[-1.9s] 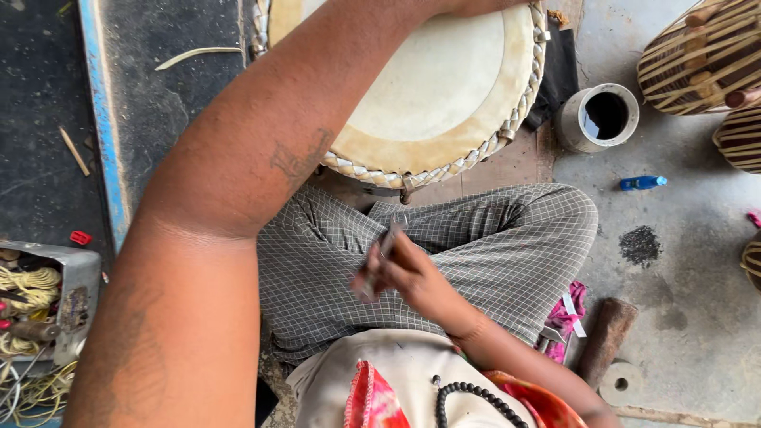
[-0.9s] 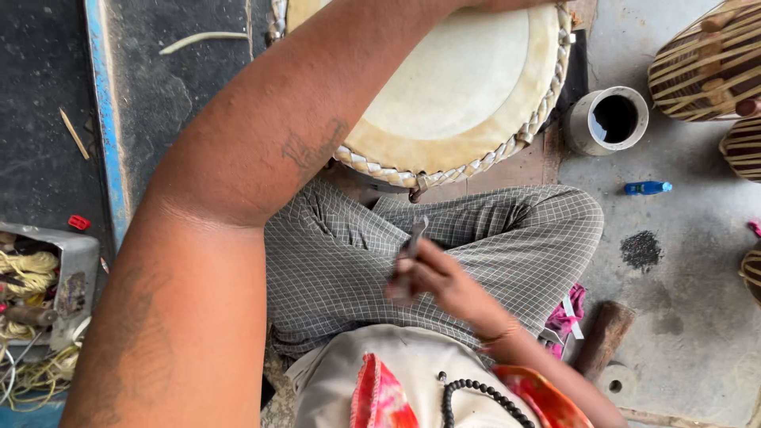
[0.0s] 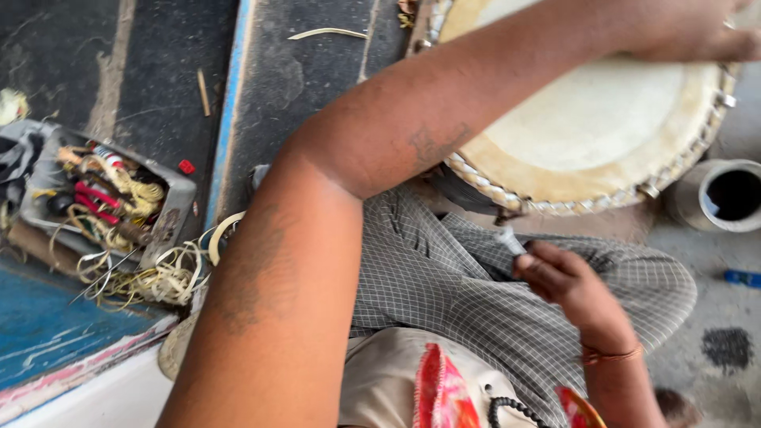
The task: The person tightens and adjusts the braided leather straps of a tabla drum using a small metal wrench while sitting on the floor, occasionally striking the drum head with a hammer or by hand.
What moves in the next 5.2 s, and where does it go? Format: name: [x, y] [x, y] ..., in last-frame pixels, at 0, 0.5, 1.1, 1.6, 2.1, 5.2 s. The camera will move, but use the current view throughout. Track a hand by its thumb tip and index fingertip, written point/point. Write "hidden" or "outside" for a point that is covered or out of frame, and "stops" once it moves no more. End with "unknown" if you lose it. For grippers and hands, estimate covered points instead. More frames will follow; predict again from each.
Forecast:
small metal wrench: [526, 257] [460, 216] [526, 251] [520, 319] [534, 319] [497, 245]
large drum with cream head and braided rim: [577, 89] [537, 70] [544, 87] [539, 77] [550, 80] hidden
left hand: outside/[730, 32] outside/[712, 56] outside/[712, 36] unknown
right hand: [524, 259]/[518, 275] [460, 213]/[452, 212] [526, 248]/[522, 272] [514, 311]/[505, 328] [527, 315]/[522, 329] [496, 243]/[482, 243]

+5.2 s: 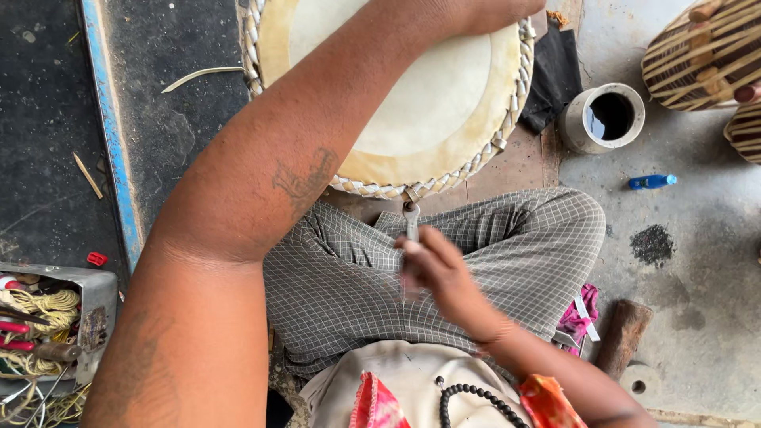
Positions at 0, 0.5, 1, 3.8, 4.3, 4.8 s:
small metal wrench: [411, 247] [421, 257] [422, 248] [458, 236] [375, 234] [384, 238]
right hand: [408, 246]/[399, 249] [423, 257]/[419, 265] [418, 244]/[412, 253] [461, 236]/[452, 243] [374, 237]/[375, 231] [384, 231]/[378, 225]

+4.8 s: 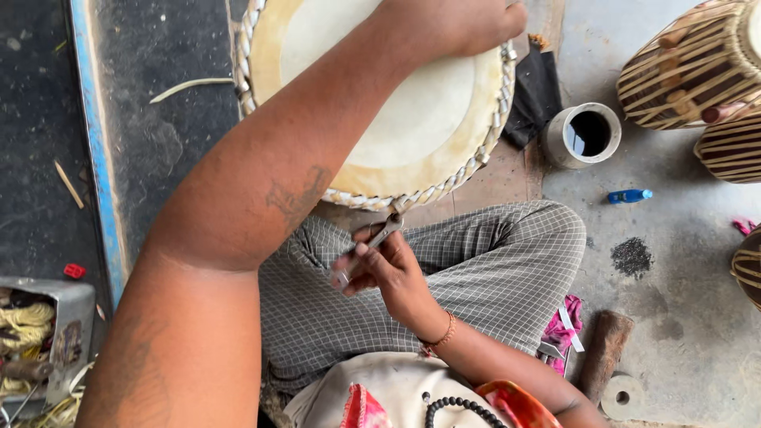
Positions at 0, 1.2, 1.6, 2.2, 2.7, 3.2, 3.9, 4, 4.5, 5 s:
small metal wrench: [367, 251] [368, 254] [426, 246] [437, 310] [446, 360] stops
metal hammer: [549, 354] [549, 354] [549, 354] [549, 354] [558, 353] [632, 310] outside [593, 304] outside outside
large drum with cream head and braided rim: [375, 86] [378, 92] [377, 96] [387, 78] [387, 78] [387, 78] [405, 86] [411, 80] [435, 186] [405, 143]
left hand: [510, 6]/[492, 10] [517, 18]/[498, 14] [520, 29]/[495, 27] unknown
right hand: [367, 245]/[361, 238] [369, 249]/[359, 248] [430, 252]/[430, 262] [619, 367]/[627, 357] [540, 364]/[561, 366] [625, 341]/[607, 317] outside [608, 340]/[636, 282] outside outside

